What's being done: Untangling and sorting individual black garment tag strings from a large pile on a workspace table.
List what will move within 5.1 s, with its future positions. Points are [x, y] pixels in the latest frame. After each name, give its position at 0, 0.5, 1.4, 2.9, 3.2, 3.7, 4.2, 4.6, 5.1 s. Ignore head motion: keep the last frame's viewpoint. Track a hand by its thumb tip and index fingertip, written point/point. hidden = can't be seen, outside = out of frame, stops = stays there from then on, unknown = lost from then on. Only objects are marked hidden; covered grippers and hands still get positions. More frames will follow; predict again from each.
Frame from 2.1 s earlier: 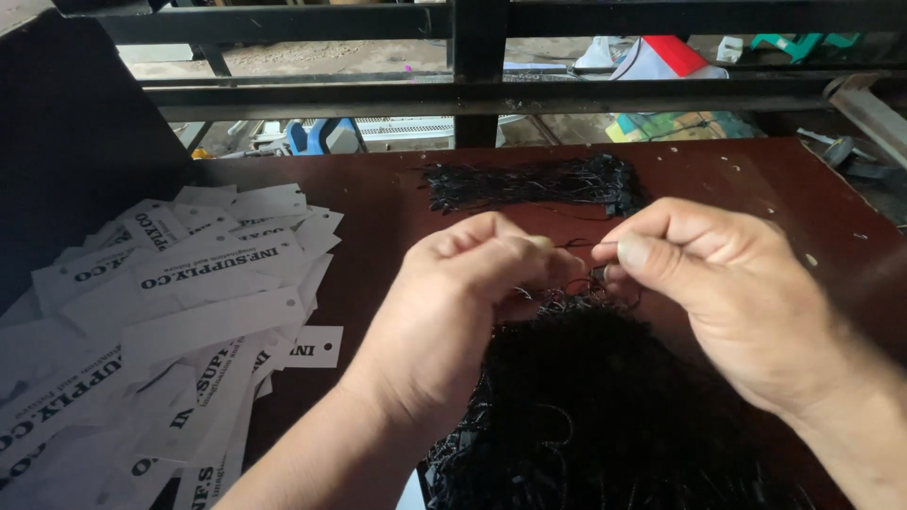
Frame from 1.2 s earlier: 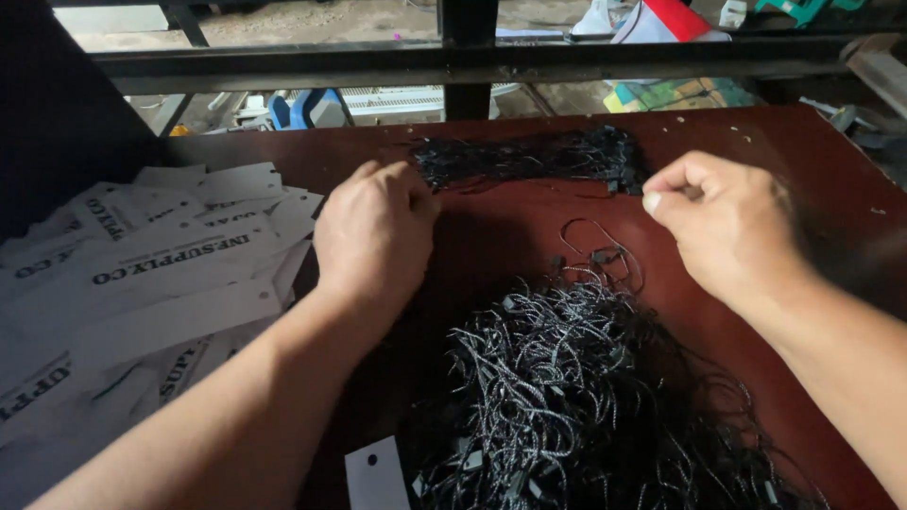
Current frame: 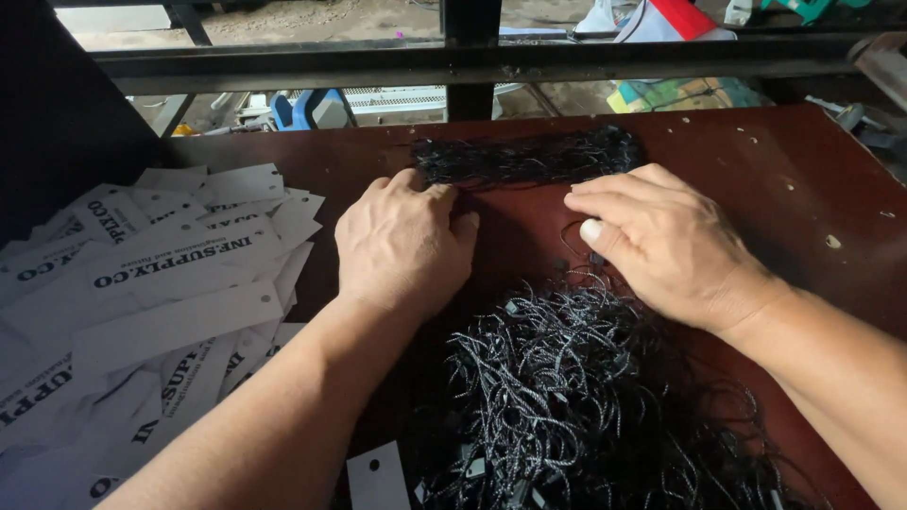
black tag string: hidden [593, 288] [615, 274] [615, 258] [615, 291] [639, 269] [546, 250] [549, 252] [606, 203]
left hand: [471, 215]/[448, 212] [484, 233]/[455, 260] [561, 290]/[548, 288] [582, 231]/[563, 273] [552, 241]/[559, 282] [648, 285]/[635, 291] [524, 195]/[528, 217] [516, 202]/[524, 215] [625, 193]/[584, 120]
right hand: [586, 226]/[571, 199] [592, 305]/[605, 308] [630, 250]/[638, 255] [658, 256]/[644, 235] [673, 281]/[646, 263] [642, 272]/[645, 248] [659, 261]/[616, 228] [661, 274]/[617, 281] [602, 231]/[587, 186]

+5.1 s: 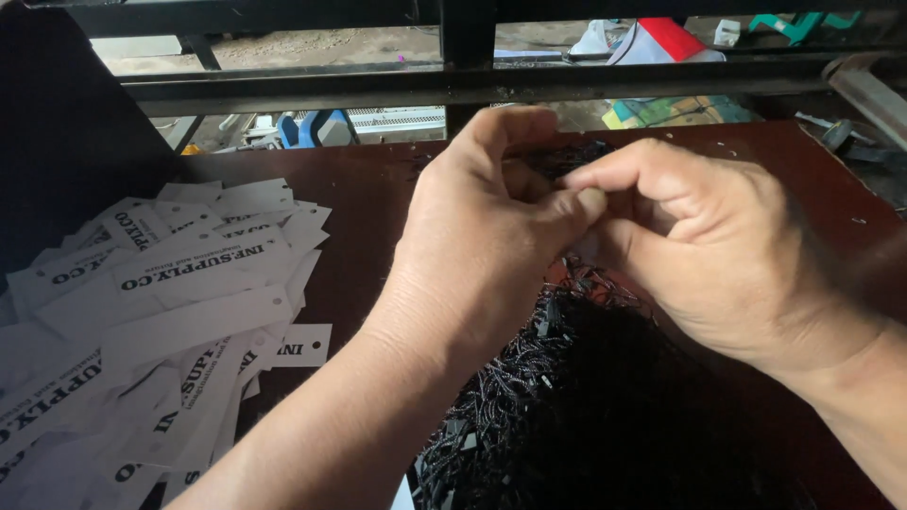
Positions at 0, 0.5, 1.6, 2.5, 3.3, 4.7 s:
black tag string: [584, 205] [639, 171] [528, 185] hidden hidden hidden
black tag string: [586, 251] [586, 251] [586, 251] [586, 251] [590, 258] [528, 197]
left hand: [595, 195]/[562, 134] [560, 231]/[558, 263] [427, 183]/[437, 190] [393, 192]/[397, 183] [411, 211]/[420, 210] [427, 197]/[430, 204]
right hand: [582, 232]/[568, 192] [730, 86]/[733, 83] [619, 187]/[621, 191] [614, 248]/[586, 234] [608, 242]/[607, 252] [627, 198]/[625, 204]

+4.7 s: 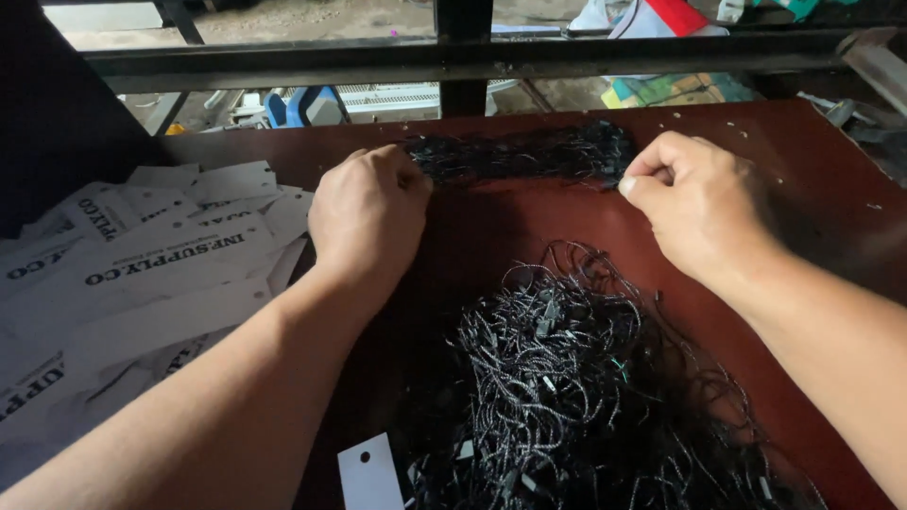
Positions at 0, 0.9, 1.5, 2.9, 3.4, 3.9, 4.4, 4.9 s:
black tag string: hidden [579, 280] [612, 263] [596, 226] [566, 193] [537, 228] [530, 195] [528, 178]
left hand: [418, 181]/[422, 189] [509, 268]/[533, 252] [495, 261]/[481, 282] [522, 228]/[500, 216] [490, 196]/[491, 219] [428, 231]/[413, 232] [416, 191]/[413, 205] [412, 167]/[414, 180]
right hand: [633, 183]/[631, 189] [592, 276]/[574, 274] [636, 247]/[634, 256] [640, 203]/[633, 199] [669, 184]/[660, 197] [644, 221]/[642, 222] [639, 189]/[633, 189] [632, 167]/[635, 172]

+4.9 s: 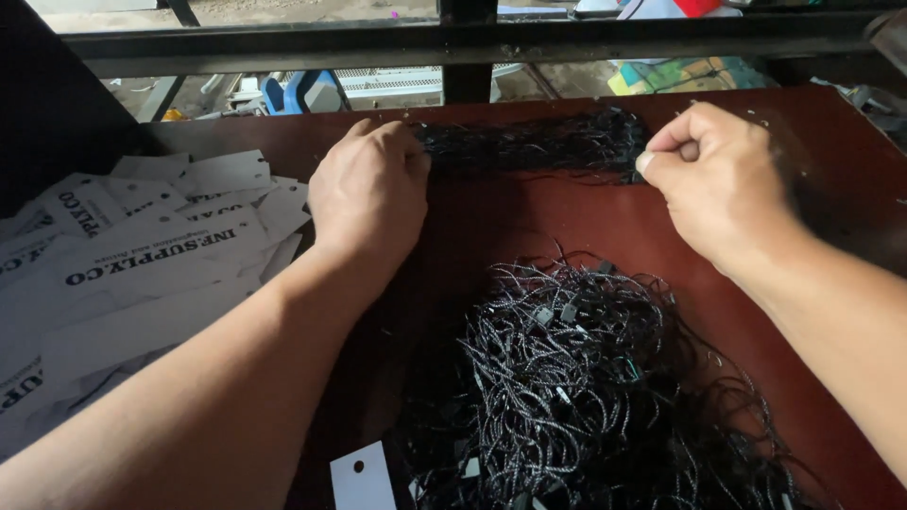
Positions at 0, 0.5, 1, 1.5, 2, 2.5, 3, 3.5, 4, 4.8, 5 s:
black tag string: hidden hidden [614, 252] [578, 230] [592, 207] [547, 191] [535, 140] [534, 140] [555, 155] [552, 185] [532, 135]
black tag string: hidden hidden hidden hidden hidden [695, 291] [682, 260] [684, 265] [701, 285] [696, 283] [673, 242]
left hand: [413, 158]/[414, 171] [410, 171]/[400, 178] [460, 221]/[430, 245] [542, 197]/[506, 151] [499, 245]/[515, 258] [404, 215]/[414, 191] [409, 140]/[413, 148] [413, 156]/[424, 160] [392, 151]/[391, 159] [387, 191]/[402, 188] [384, 147]/[387, 150]
right hand: [647, 159]/[651, 163] [634, 218]/[615, 220] [650, 230]/[648, 251] [630, 220]/[619, 213] [699, 180]/[696, 180] [675, 193]/[676, 195] [644, 138]/[644, 133] [643, 140]/[638, 140] [706, 172]/[713, 170] [723, 184]/[709, 203] [673, 132]/[673, 141]

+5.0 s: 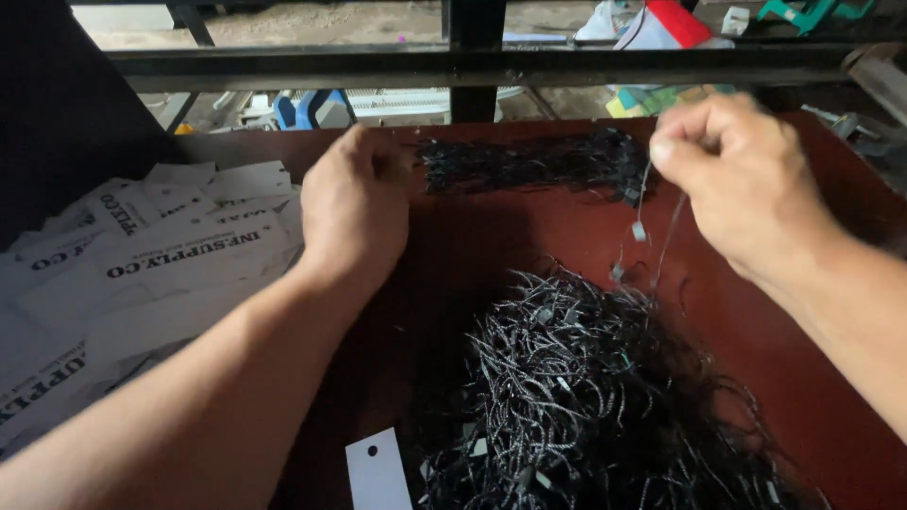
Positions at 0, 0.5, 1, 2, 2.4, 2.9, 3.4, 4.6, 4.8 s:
black tag string: [536, 153] [534, 155] [542, 124] [561, 219] [532, 180] [529, 178] hidden hidden hidden
black tag string: [663, 248] [653, 223] [634, 252] [673, 266] [647, 262] stops
left hand: [400, 161]/[402, 164] [399, 150]/[409, 140] [452, 77]/[439, 97] [428, 188]/[430, 194] [406, 164]/[416, 156] [412, 166]/[418, 170] [396, 166]/[403, 159] [373, 161]/[386, 156] [378, 168]/[389, 160]
right hand: [665, 152]/[664, 160] [677, 133]/[674, 139] [614, 187]/[598, 210] [703, 251]/[679, 243] [643, 177]/[649, 180] [634, 175]/[632, 172] [642, 225]/[626, 220] [602, 174]/[601, 169] [604, 174]/[599, 173]

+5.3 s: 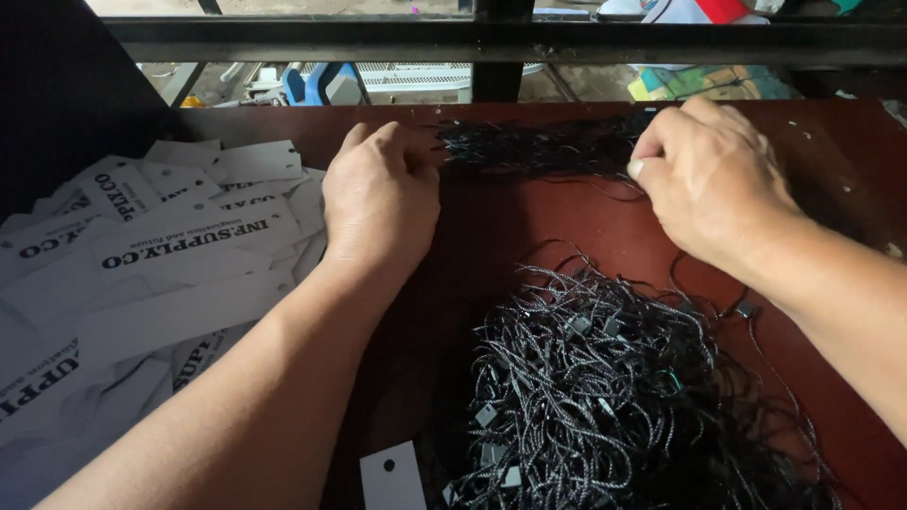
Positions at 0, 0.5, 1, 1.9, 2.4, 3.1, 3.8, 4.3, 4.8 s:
black tag string: [689, 276] [689, 276] [704, 330] [705, 264] [692, 197] [584, 194] [584, 158] [577, 156] hidden
left hand: [414, 167]/[430, 160] [414, 168]/[439, 153] [564, 244]/[518, 262] [536, 241]/[521, 253] [733, 225]/[714, 179] [454, 171]/[447, 203] [450, 158]/[455, 172] [460, 161]/[464, 161] [543, 237]/[537, 243]
right hand: [650, 163]/[643, 171] [696, 152]/[691, 145] [680, 301]/[691, 313] [749, 240]/[709, 226] [667, 157]/[680, 136] [715, 212]/[713, 212] [714, 164]/[702, 164] [691, 157]/[673, 149] [667, 324]/[677, 325]

